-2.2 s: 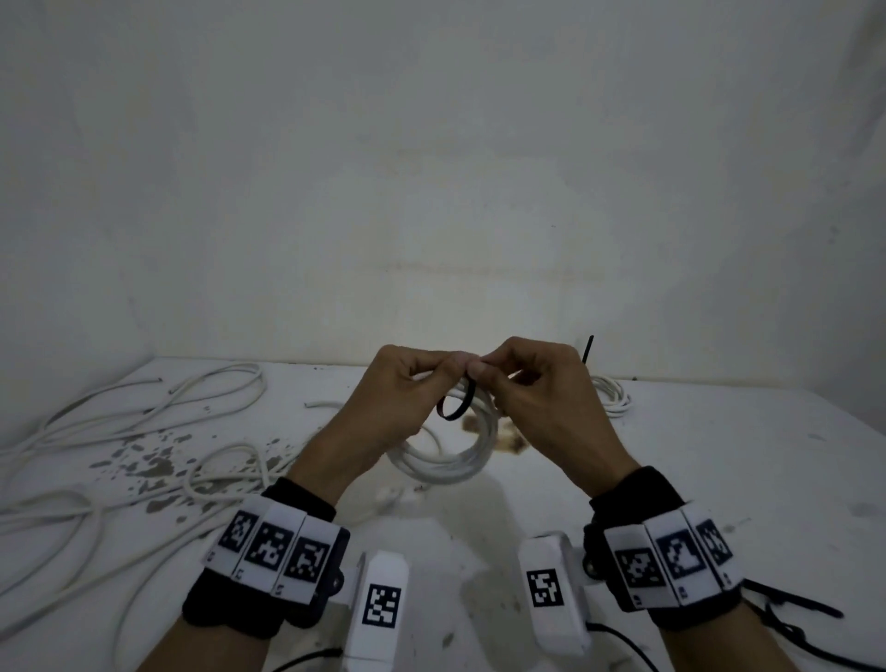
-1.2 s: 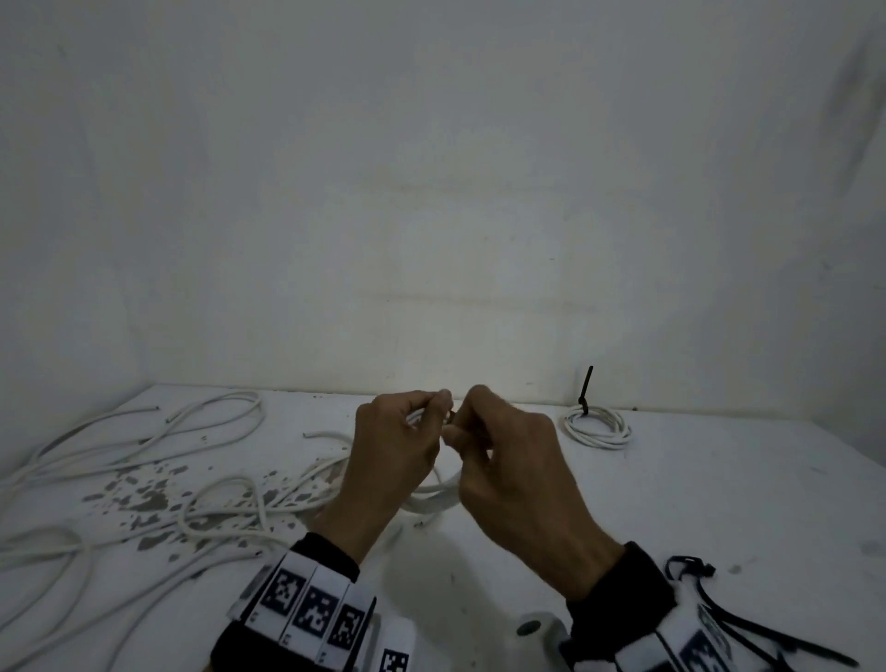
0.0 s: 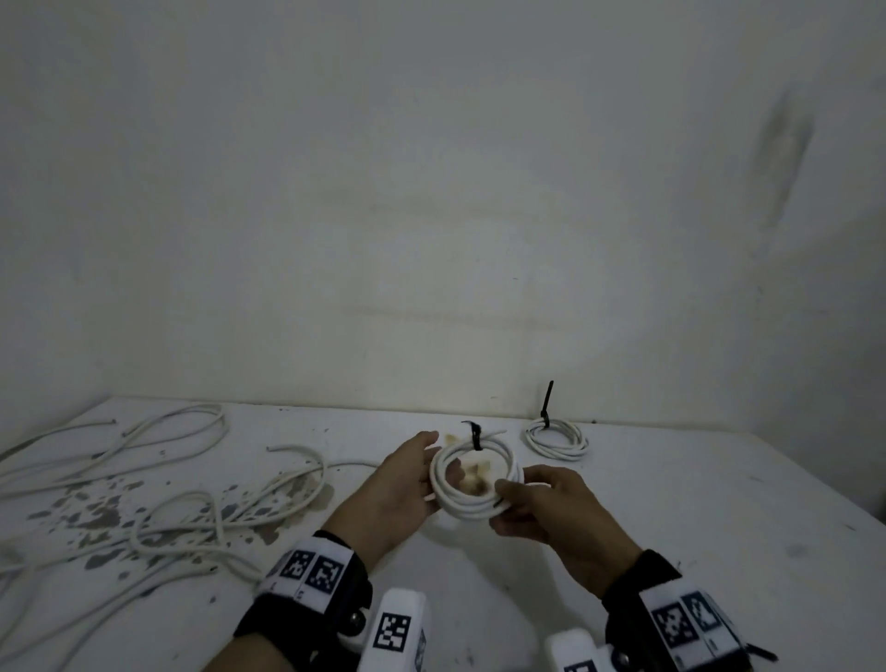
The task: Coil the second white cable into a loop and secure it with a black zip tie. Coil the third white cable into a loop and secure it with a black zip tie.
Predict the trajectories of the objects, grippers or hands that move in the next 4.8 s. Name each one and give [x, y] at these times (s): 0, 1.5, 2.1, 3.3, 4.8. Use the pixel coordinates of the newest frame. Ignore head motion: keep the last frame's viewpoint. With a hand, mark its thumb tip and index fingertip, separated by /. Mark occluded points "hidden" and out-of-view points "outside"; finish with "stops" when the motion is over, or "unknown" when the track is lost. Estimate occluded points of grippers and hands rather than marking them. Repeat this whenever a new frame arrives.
coiled white cable: [475, 477] [563, 422] stops
black zip tie: [475, 435] [557, 400] stops
long white cable: [194, 524] [359, 480] [135, 531] [310, 264] [222, 387]
left hand: [437, 439]/[454, 451] [351, 455]/[360, 458] [170, 541]/[171, 496] [211, 349]/[217, 398] [280, 343]/[283, 382]
right hand: [495, 489]/[497, 496] [363, 449]/[363, 451] [216, 476]/[223, 474] [441, 283]/[440, 287] [266, 328]/[310, 338]

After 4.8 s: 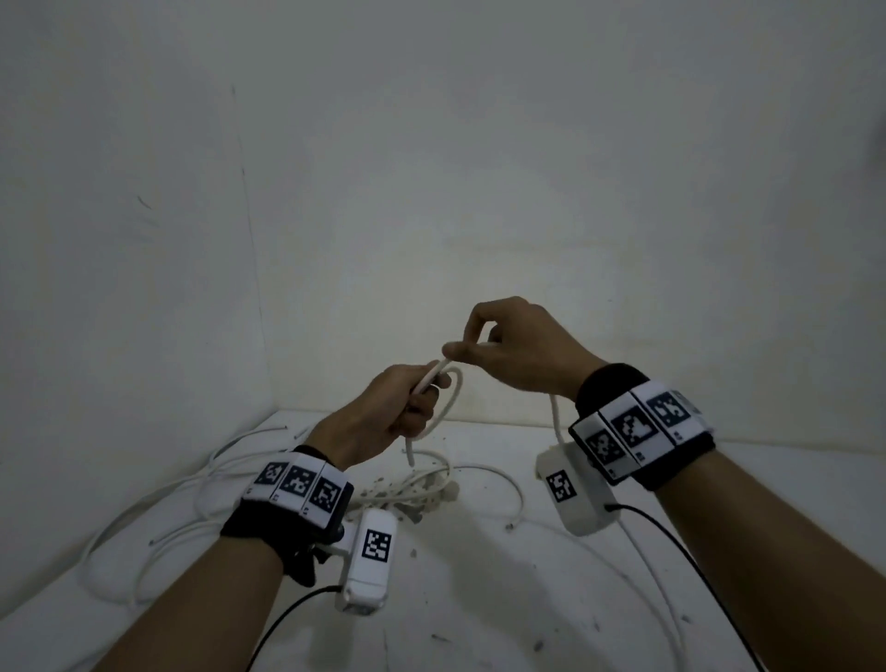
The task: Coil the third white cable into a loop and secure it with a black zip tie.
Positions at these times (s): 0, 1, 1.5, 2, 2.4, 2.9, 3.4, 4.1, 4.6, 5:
long white cable: [443, 381] [557, 444] [548, 468] [473, 426] [452, 421] [423, 410] [439, 403] [496, 420] [483, 416] [516, 419]
left hand: [435, 360]/[441, 388] [545, 388]/[531, 428] [536, 403]/[492, 424] [459, 384]/[417, 427] [430, 373]/[392, 414] [411, 362]/[392, 406] [432, 356]/[413, 384] [473, 381]/[456, 405] [438, 379]/[459, 390] [491, 377]/[518, 412]
right hand: [438, 348]/[464, 355] [569, 399]/[579, 388] [555, 414]/[568, 419] [555, 410]/[589, 412] [564, 403]/[598, 416] [540, 425]/[550, 378] [451, 371]/[449, 394] [531, 404]/[539, 433] [545, 458]/[561, 470] [506, 467]/[508, 473]

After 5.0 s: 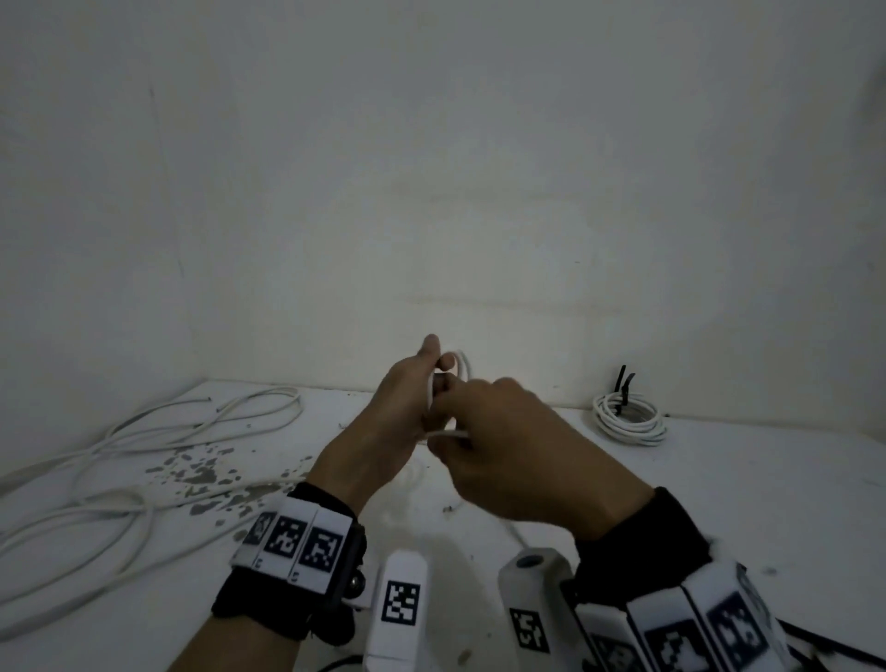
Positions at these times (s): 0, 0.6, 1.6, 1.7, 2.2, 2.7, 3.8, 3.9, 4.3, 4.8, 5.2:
long white cable: [450, 384] [451, 384] [471, 365] [476, 367] [474, 372] [486, 373] [366, 425] [376, 414] [454, 411] [467, 422] [443, 385]
left hand: [427, 334]/[457, 376] [412, 320]/[410, 376] [385, 334]/[401, 381] [392, 337]/[404, 383] [409, 342]/[420, 386] [430, 342]/[474, 385] [336, 384]/[317, 411] [356, 367]/[334, 393] [458, 346]/[437, 389] [481, 360]/[459, 404] [422, 320]/[402, 367]
right hand: [430, 440]/[433, 448] [548, 431]/[592, 456] [577, 351]/[567, 352] [579, 352]/[569, 355] [572, 374]/[560, 370] [451, 383]/[458, 381] [522, 362]/[508, 394] [457, 432]/[477, 437] [444, 407]/[454, 392] [481, 371]/[494, 390] [449, 381]/[452, 405]

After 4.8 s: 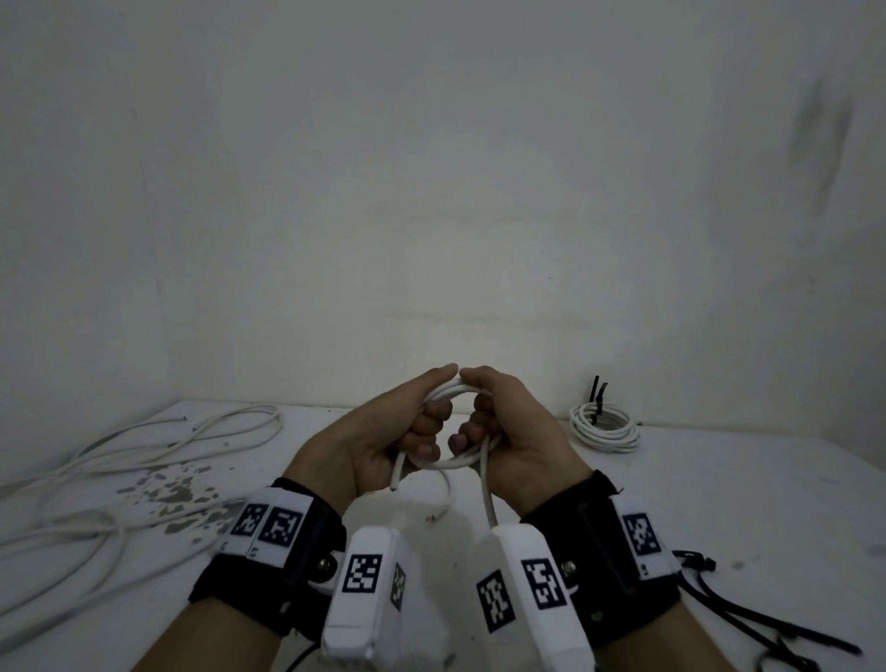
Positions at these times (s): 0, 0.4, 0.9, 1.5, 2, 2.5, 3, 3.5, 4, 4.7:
long white cable: [447, 425] [424, 390] [347, 364] [377, 383] [446, 401] [443, 415] [443, 404] [442, 400] [444, 433] [446, 442]
left hand: [460, 366]/[439, 408] [403, 329]/[384, 373] [283, 335]/[292, 353] [313, 342]/[335, 356] [434, 362]/[446, 393] [447, 353]/[430, 397] [425, 338]/[413, 386] [415, 338]/[410, 390] [449, 372]/[428, 412] [445, 365]/[435, 418]
right hand: [460, 376]/[472, 393] [429, 385]/[433, 409] [494, 396]/[467, 417] [433, 370]/[436, 426] [422, 375]/[401, 406] [497, 344]/[498, 392] [490, 370]/[494, 381] [460, 395]/[451, 396] [439, 417]/[446, 414] [438, 410]/[450, 405]

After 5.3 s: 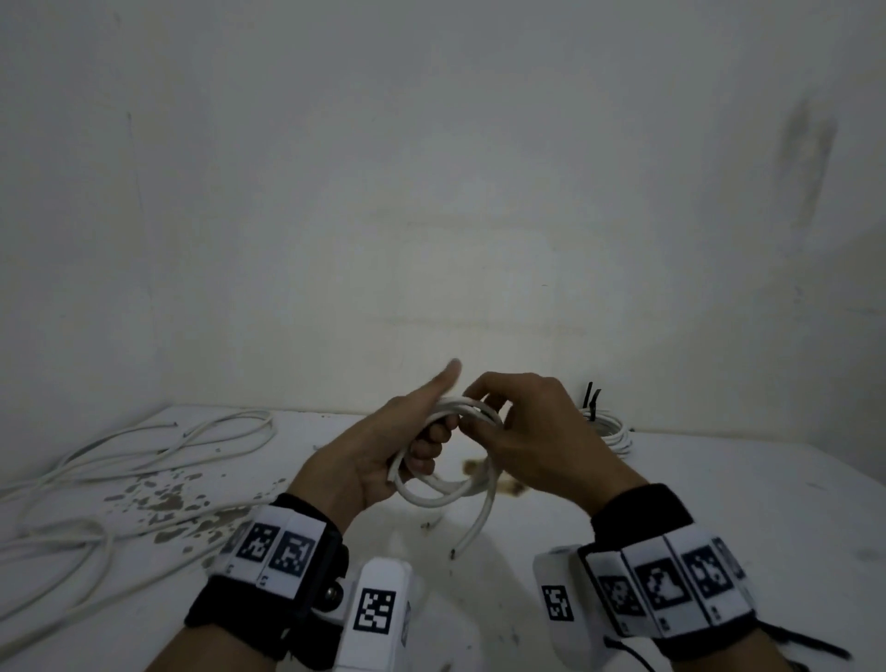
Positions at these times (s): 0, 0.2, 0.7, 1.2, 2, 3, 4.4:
long white cable: [446, 453] [445, 453] [442, 455] [450, 461] [447, 457] [425, 424] [443, 425]
left hand: [463, 362]/[450, 423] [438, 382]/[454, 423] [454, 401]/[461, 426] [448, 389]/[435, 421] [445, 393]/[458, 421] [412, 352]/[420, 393] [430, 364]/[426, 392]
right hand: [458, 412]/[460, 408] [462, 405]/[450, 405] [458, 405]/[435, 374] [470, 430]/[447, 403] [483, 420]/[453, 381] [459, 416]/[466, 369] [466, 398]/[483, 378]

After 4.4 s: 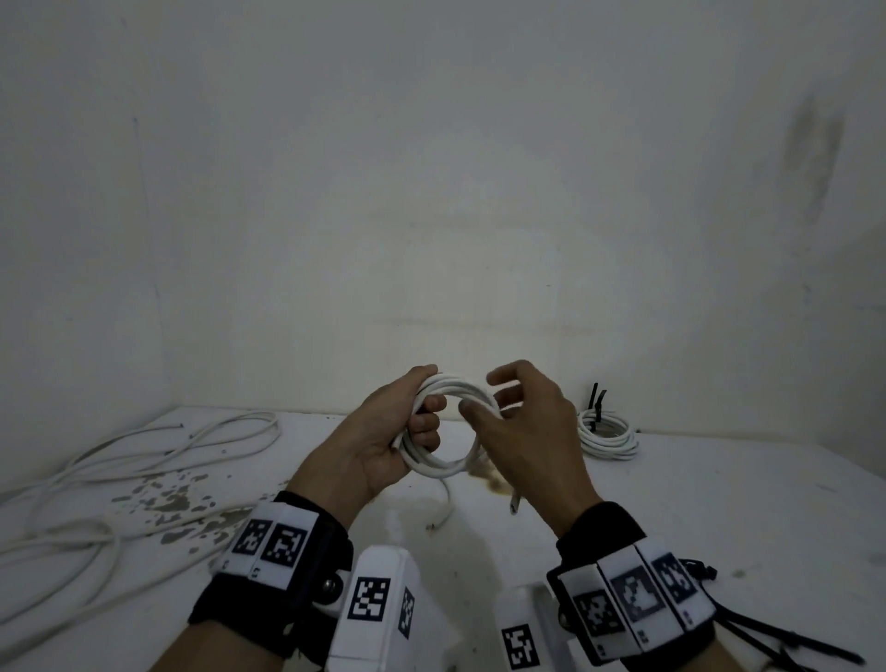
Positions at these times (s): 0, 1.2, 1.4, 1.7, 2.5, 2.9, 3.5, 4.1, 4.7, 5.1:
long white cable: [447, 425] [459, 427] [457, 426] [467, 447] [494, 406] [484, 435] [499, 408] [487, 416] [486, 411] [478, 420]
left hand: [434, 365]/[429, 393] [444, 374]/[451, 395] [433, 376]/[443, 395] [460, 380]/[467, 403] [453, 346]/[452, 398] [447, 352]/[468, 407] [463, 365]/[490, 378] [460, 367]/[441, 395] [452, 366]/[457, 393] [463, 378]/[476, 395]
right hand: [470, 398]/[487, 379] [480, 436]/[478, 411] [482, 429]/[472, 402] [473, 422]/[467, 425] [524, 351]/[521, 366] [499, 360]/[482, 399] [528, 358]/[529, 373] [509, 364]/[500, 382] [500, 375]/[498, 373] [496, 383]/[484, 369]

